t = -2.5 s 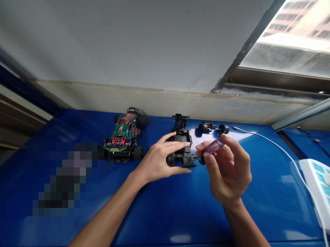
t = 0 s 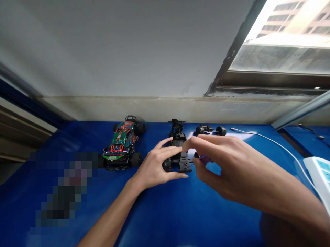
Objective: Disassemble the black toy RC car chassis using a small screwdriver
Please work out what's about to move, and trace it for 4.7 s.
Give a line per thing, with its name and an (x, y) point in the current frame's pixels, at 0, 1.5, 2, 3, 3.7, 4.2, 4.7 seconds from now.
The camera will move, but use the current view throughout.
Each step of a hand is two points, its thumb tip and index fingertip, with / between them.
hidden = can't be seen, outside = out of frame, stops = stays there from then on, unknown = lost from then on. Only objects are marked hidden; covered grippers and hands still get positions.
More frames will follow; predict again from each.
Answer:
small purple-handled screwdriver: (202, 158) (205, 159) (205, 159) (204, 158) (209, 152) (198, 148) (203, 147)
left hand: (186, 175)/(188, 151) (187, 176)/(188, 151) (186, 175)/(187, 150) (186, 175)/(187, 150) (183, 167)/(183, 146) (168, 158)/(168, 160) (167, 159)/(168, 157)
right hand: (194, 157)/(191, 160) (191, 159)/(184, 150) (192, 158)/(181, 148) (202, 161)/(184, 152) (198, 149)/(186, 135) (191, 146)/(179, 134) (195, 145)/(183, 134)

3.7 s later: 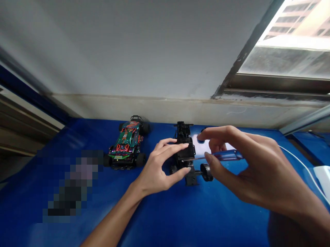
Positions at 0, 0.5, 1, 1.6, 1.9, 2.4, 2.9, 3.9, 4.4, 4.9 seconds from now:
small purple-handled screwdriver: (219, 156) (207, 151) (213, 151) (214, 157) (210, 157) (210, 154) (213, 157) (212, 155) (212, 153) (214, 152)
left hand: (189, 170)/(190, 148) (172, 160)/(172, 161) (170, 160)/(172, 158) (197, 190)/(192, 157) (194, 184)/(194, 159) (195, 189)/(192, 158) stops
right hand: (208, 153)/(195, 138) (200, 149)/(188, 137) (204, 148)/(192, 137) (210, 157)/(195, 150) (206, 157)/(192, 151) (202, 150)/(190, 143) (202, 151)/(190, 141) (202, 154)/(191, 142) (203, 150)/(192, 140) (200, 150)/(195, 142)

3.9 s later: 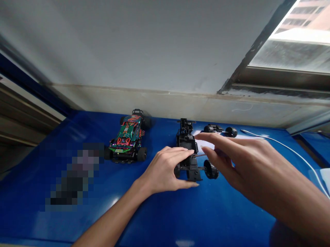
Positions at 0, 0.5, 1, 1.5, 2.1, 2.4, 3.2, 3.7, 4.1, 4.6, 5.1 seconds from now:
small purple-handled screwdriver: (218, 152) (217, 150) (219, 149) (220, 148) (218, 149) (219, 150) (220, 151) (218, 150) (222, 150) (226, 148) (218, 151)
right hand: (207, 150)/(195, 138) (208, 147)/(196, 136) (205, 146)/(199, 138) (205, 145)/(199, 133) (204, 145)/(203, 144) (213, 149)/(196, 130) (214, 150)/(197, 128) (214, 151)/(197, 127) (210, 147)/(198, 135) (208, 145)/(203, 131) (206, 149)/(198, 131)

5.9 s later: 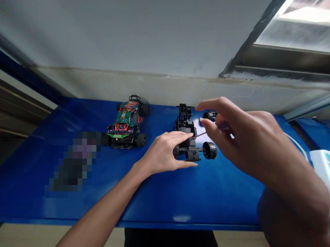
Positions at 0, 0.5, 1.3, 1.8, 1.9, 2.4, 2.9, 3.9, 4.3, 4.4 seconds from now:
right hand: (206, 124)/(198, 111) (209, 127)/(199, 114) (209, 126)/(196, 105) (208, 126)/(196, 106) (204, 124)/(196, 110) (212, 128)/(195, 105) (210, 121)/(196, 110) (205, 123)/(201, 121) (205, 128)/(194, 107) (203, 126)/(196, 111)

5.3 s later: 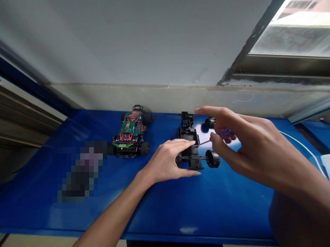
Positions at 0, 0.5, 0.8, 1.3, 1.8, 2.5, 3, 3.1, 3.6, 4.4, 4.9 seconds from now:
small purple-handled screwdriver: (220, 136) (220, 137) (224, 134) (227, 133) (232, 129) (231, 129) (229, 129) (228, 129) (231, 127) (235, 128) (236, 127)
left hand: (200, 176)/(197, 144) (201, 177)/(198, 144) (199, 176)/(198, 144) (199, 176)/(197, 144) (199, 176)/(197, 143) (192, 156)/(196, 143) (190, 152)/(193, 145) (190, 152)/(194, 148) (173, 143)/(175, 144) (171, 148)/(174, 147) (181, 153)/(188, 146)
right hand: (213, 135)/(196, 111) (212, 136)/(195, 112) (208, 132)/(198, 116) (205, 132)/(198, 119) (219, 131)/(201, 110) (217, 134)/(199, 113) (212, 134)/(196, 115) (211, 134)/(195, 114) (213, 133)/(197, 112) (215, 133)/(199, 114) (224, 131)/(227, 132)

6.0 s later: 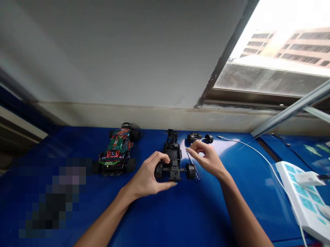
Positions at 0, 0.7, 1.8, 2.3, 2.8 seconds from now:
left hand: (174, 183)/(170, 165) (175, 184)/(169, 164) (176, 190)/(170, 167) stops
right hand: (187, 150)/(193, 156) (179, 188)/(179, 165) (181, 187)/(179, 168) (181, 185)/(179, 167) (180, 186)/(177, 165)

